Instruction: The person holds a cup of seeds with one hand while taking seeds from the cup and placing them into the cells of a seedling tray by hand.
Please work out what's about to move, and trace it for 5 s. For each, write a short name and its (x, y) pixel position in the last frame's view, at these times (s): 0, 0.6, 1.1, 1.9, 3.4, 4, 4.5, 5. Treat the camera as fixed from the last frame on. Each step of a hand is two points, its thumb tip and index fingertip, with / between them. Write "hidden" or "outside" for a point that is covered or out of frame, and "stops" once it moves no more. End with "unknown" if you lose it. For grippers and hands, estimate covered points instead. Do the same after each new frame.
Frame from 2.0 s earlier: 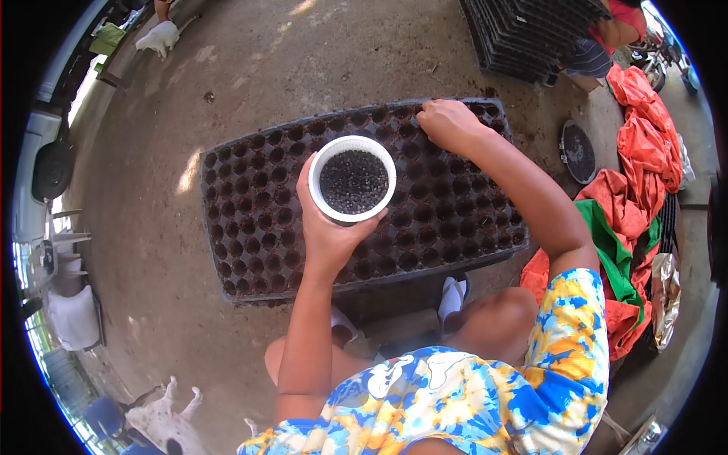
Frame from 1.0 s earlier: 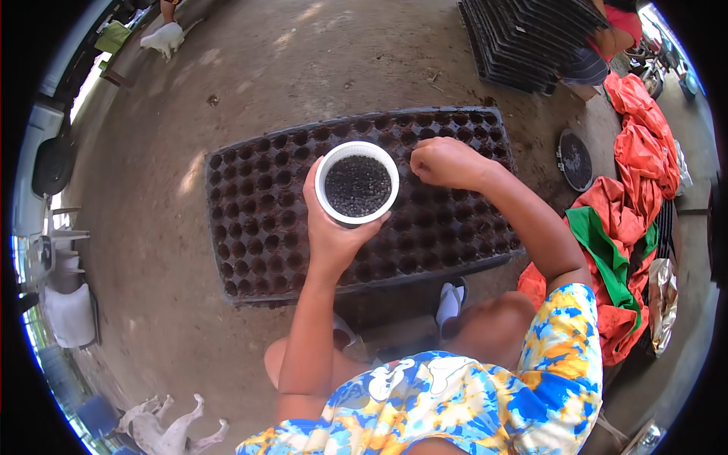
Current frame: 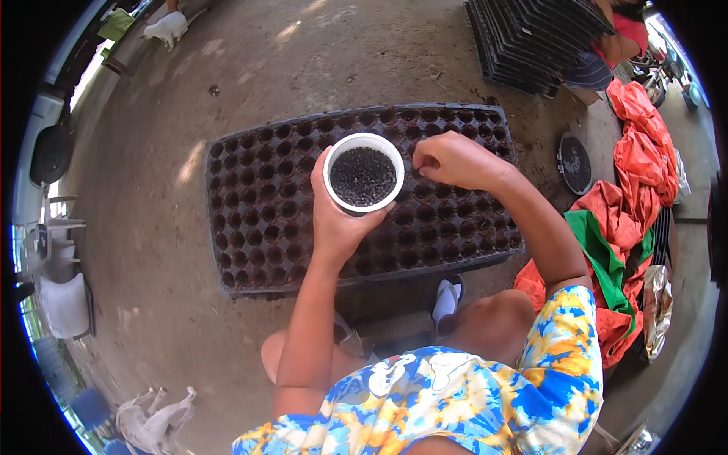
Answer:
white plastic cup of dark seeds: (364, 173) (364, 174) (381, 183) (387, 185) hidden (396, 189) (370, 176) (383, 181)
left hand: (392, 205)/(333, 149) (393, 206)/(333, 149) (410, 215)/(353, 151) (415, 218)/(361, 153) unknown
right hand: (428, 170)/(422, 164) (428, 185)/(421, 180) (390, 200)/(382, 191) (389, 197)/(381, 191) (436, 217)/(426, 211) (410, 206)/(402, 196) (432, 233)/(426, 227) (416, 210)/(409, 201)

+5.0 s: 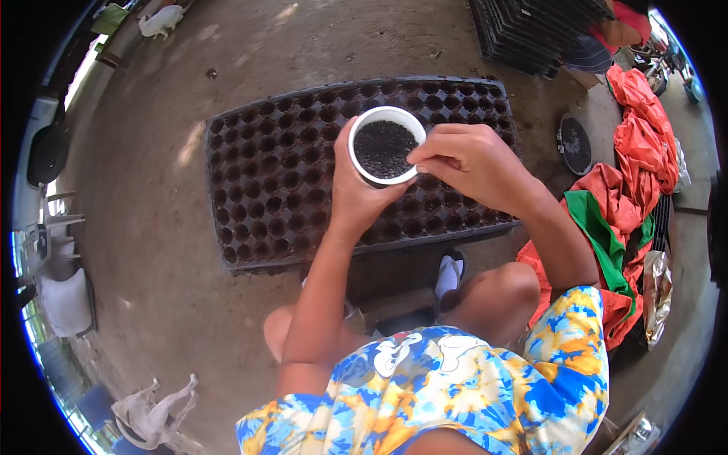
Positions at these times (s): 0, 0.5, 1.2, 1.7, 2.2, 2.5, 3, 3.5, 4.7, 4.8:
white plastic cup of dark seeds: (387, 146) (379, 141) (369, 136) (385, 145) (370, 138) (364, 136) (386, 148) (347, 131) (355, 133) (355, 134)
left hand: (415, 181)/(358, 118) (407, 175)/(345, 115) (398, 169)/(336, 113) (413, 179)/(354, 115) (398, 172)/(337, 114) (395, 170)/(330, 112) (414, 179)/(358, 117) (381, 162)/(318, 112) (388, 164)/(322, 111) (387, 164)/(322, 111)
right hand: (421, 172)/(414, 163) (414, 184)/(412, 175) (441, 225)/(433, 218) (414, 168)/(407, 157) (412, 197)/(406, 190) (420, 228)/(412, 224) (388, 161)/(381, 152) (411, 176)/(404, 171) (415, 195)/(404, 191) (415, 203)/(404, 199)

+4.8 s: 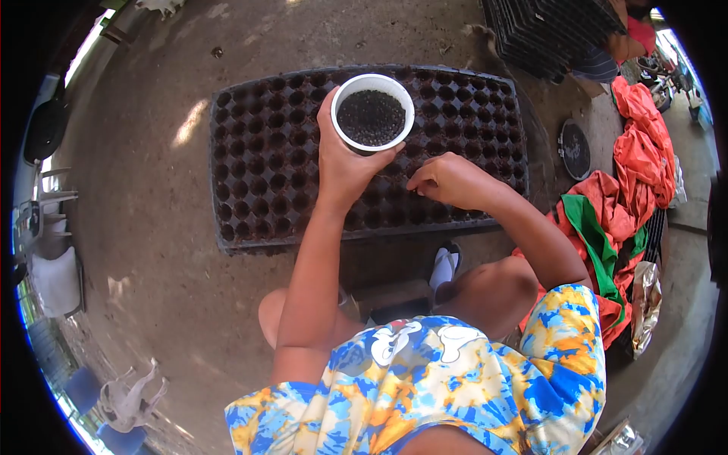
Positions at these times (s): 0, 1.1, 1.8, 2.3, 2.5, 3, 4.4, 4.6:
white plastic cup of dark seeds: (372, 114) (382, 117) (378, 116) (384, 118) (397, 128) (362, 111) hidden hidden
left hand: (402, 146)/(341, 88) (410, 151)/(350, 89) (406, 149)/(345, 89) (411, 153)/(353, 91) (422, 160)/(372, 94) (392, 142)/(332, 89) unknown
right hand: (424, 189)/(412, 185) (426, 198)/(425, 191) (419, 197)/(419, 193) (423, 162)/(417, 151) (403, 142)/(395, 132) (418, 141)/(412, 133) (412, 126)/(412, 119) (411, 125)/(414, 120)

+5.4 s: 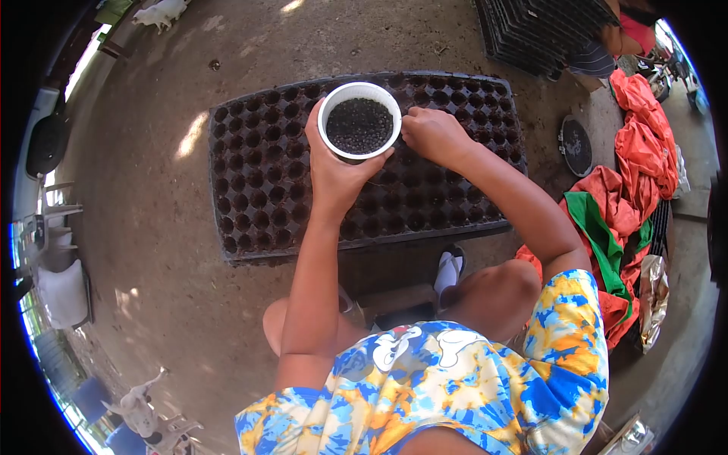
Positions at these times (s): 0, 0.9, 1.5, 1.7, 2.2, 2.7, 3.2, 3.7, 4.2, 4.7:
left hand: (389, 152)/(328, 100) (405, 156)/(343, 100) (384, 151)/(323, 100) stops
right hand: (408, 133)/(409, 129) (373, 134)/(365, 129) (409, 109)/(407, 103) (411, 115)/(406, 107) (428, 120)/(427, 115) (426, 135)/(428, 133) (426, 137)/(428, 133) (430, 136)/(431, 132) (427, 134)/(428, 130) (385, 122)/(379, 113)

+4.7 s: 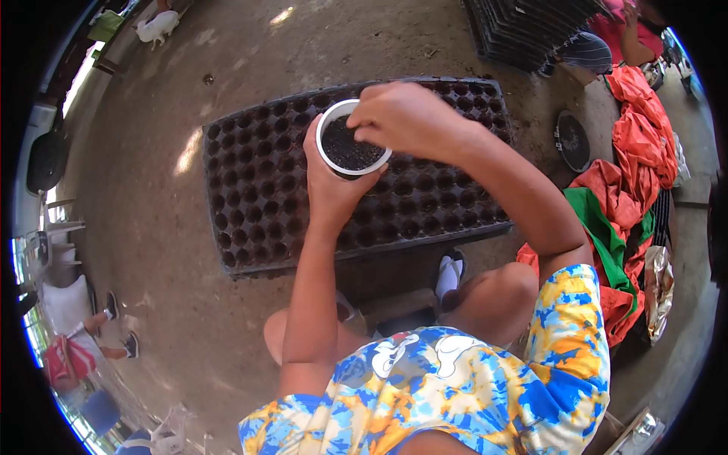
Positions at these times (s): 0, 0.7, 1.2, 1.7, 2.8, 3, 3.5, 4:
white plastic cup of dark seeds: (354, 139) (334, 134) (333, 133) (344, 136) (350, 137) (348, 140) (328, 133) (337, 138)
left hand: (385, 165)/(323, 114) (368, 159)/(304, 115) (368, 158)/(304, 115) (376, 163)/(314, 115) (384, 167)/(321, 115) (380, 164)/(317, 116) (363, 158)/(299, 115) (373, 164)/(312, 115)
right hand: (370, 133)/(364, 125) (380, 97)/(377, 92) (384, 99)/(387, 97) (362, 101)/(358, 97) (348, 155)/(339, 149) (345, 123)/(338, 117) (377, 84)/(375, 79) (340, 152)/(335, 145)

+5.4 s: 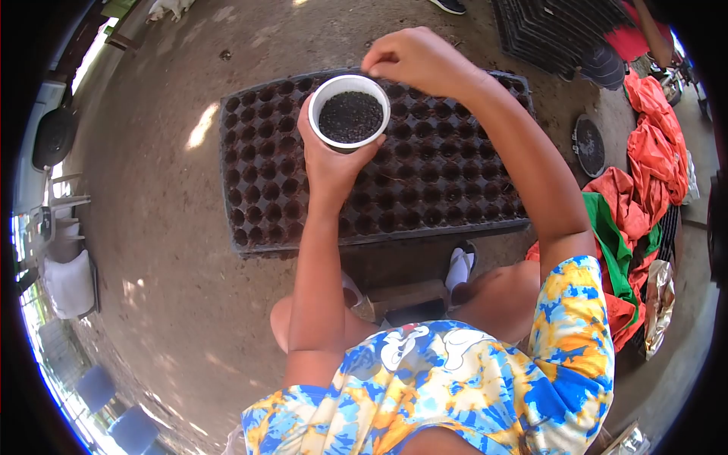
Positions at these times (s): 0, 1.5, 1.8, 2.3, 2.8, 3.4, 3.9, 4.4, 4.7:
white plastic cup of dark seeds: (349, 113) (364, 115) (364, 116) (342, 111) (345, 112) (368, 117) (345, 110) stops
left hand: (384, 140)/(320, 93) (398, 145)/(336, 91) (396, 143)/(333, 92) (378, 136)/(313, 93) (380, 138)/(316, 93) (403, 147)/(341, 90) (379, 136)/(314, 93) stops
right hand: (375, 77)/(369, 71) (364, 124)/(354, 117) (361, 106)/(353, 101) (401, 103)/(396, 97) (403, 103)/(398, 95) (362, 118)/(358, 115) (403, 126)/(401, 120) (407, 129)/(400, 123) (407, 144)/(400, 138)

